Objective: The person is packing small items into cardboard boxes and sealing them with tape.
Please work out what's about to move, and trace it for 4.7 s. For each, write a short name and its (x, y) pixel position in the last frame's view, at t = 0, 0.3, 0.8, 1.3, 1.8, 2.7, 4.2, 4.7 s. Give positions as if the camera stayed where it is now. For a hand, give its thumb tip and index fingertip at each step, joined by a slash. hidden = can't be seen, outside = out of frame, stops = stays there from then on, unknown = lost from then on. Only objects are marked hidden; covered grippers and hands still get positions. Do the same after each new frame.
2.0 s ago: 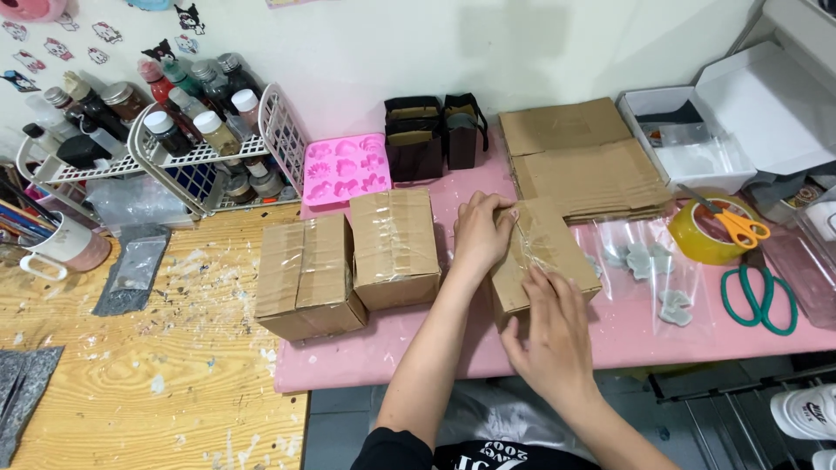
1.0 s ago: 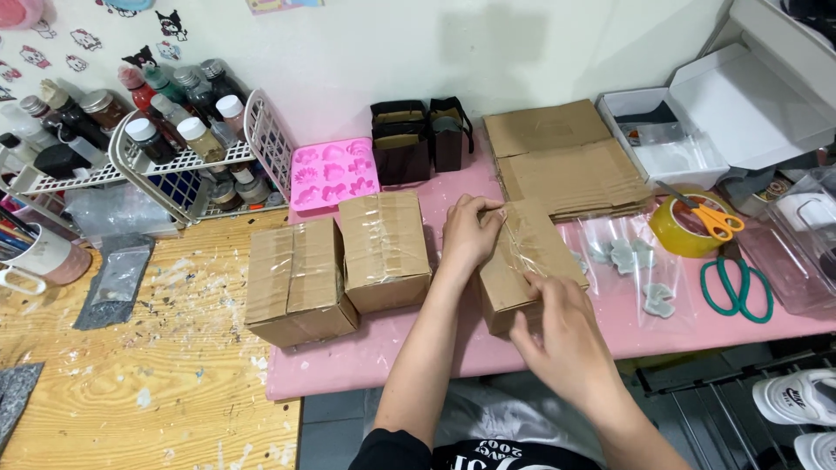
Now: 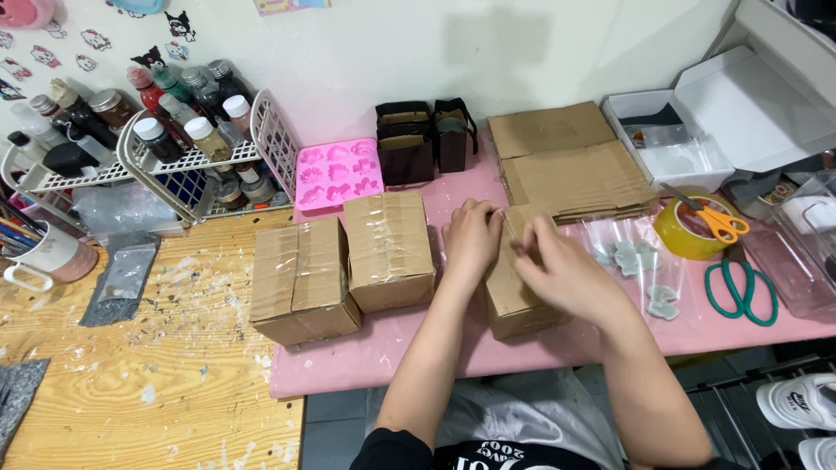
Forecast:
taped cardboard box: (525, 268) (533, 260) (527, 271) (513, 259) (489, 209) (281, 227) (296, 211) (296, 211)
taped cardboard box: (304, 281) (304, 281) (304, 281) (304, 281) (300, 274) (306, 304) (324, 294) (324, 294)
taped cardboard box: (389, 249) (389, 249) (389, 249) (389, 249) (390, 249) (402, 239) stops
left hand: (503, 213)/(498, 211) (501, 211)/(495, 204) (530, 243)/(512, 212) (461, 296)/(451, 261) (380, 294)/(361, 269) (252, 306)/(256, 280) (268, 299)/(240, 280) (534, 310)/(537, 284)
right hand: (518, 259)/(533, 241) (538, 319)/(548, 297) (532, 334)/(540, 284) (519, 320)/(538, 268) (500, 280)/(528, 222) (275, 288)/(280, 212) (386, 280)/(380, 245) (582, 217)/(569, 184)

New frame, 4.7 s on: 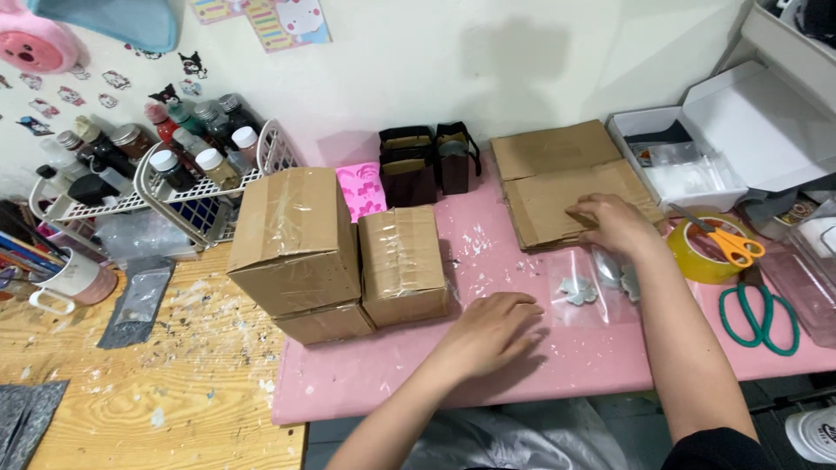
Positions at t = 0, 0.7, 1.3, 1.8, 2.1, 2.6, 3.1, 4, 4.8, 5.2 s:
foldable cardboard box: (572, 180) (602, 130) (625, 213) (592, 251) (580, 259) (558, 288) (547, 292) (524, 301) stops
left hand: (534, 336)/(537, 309) (546, 305)/(545, 271) (496, 270)/(442, 229) (483, 261)/(446, 220) (485, 277)/(454, 239) (469, 285)/(483, 254) (493, 267)/(488, 256) (490, 246)/(490, 247) (512, 247)/(497, 240) (511, 240)/(497, 240)
right hand: (585, 239)/(571, 206) (626, 185)/(609, 157) (705, 222)/(744, 200) (647, 286)/(701, 265) (631, 318)/(683, 291) (579, 310)/(626, 264) (589, 275)/(601, 238) (550, 350)/(555, 291) (552, 331)/(562, 342) (550, 333)/(564, 342)

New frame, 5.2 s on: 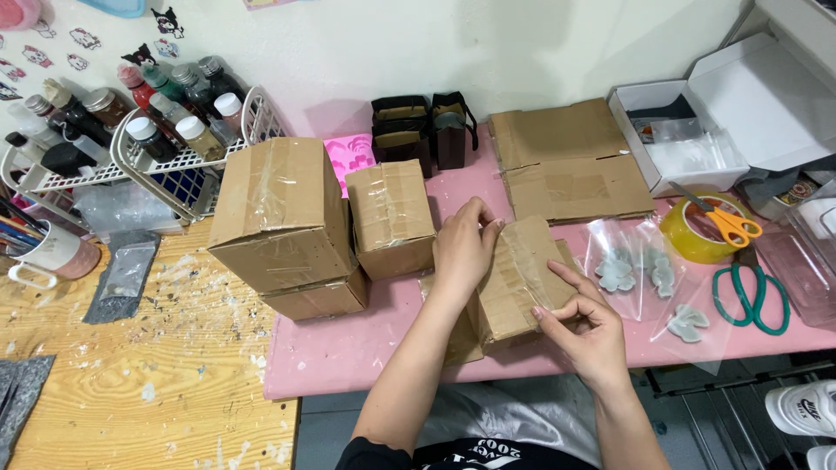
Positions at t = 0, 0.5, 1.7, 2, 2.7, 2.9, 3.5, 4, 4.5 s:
left hand: (502, 221)/(487, 222) (506, 222)/(492, 219) (520, 245)/(506, 221) (510, 241)/(508, 219) (515, 236)/(507, 226) (515, 235)/(507, 225) (517, 235)/(509, 228) stops
right hand: (538, 316)/(552, 325) (536, 310)/(551, 323) (540, 310)/(528, 281) (532, 291)/(521, 251) (534, 294)/(525, 269) (543, 297)/(533, 291) (554, 344)/(545, 331) (534, 339)/(530, 325) (539, 264)/(527, 256)

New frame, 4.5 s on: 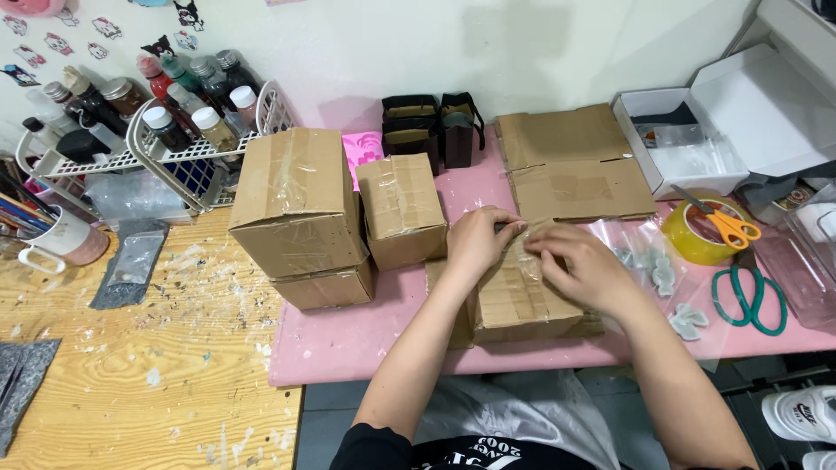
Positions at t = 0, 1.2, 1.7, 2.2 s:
right hand: (541, 255)/(530, 247) (537, 308)/(531, 281) (542, 275)/(525, 262) (591, 289)/(586, 272)

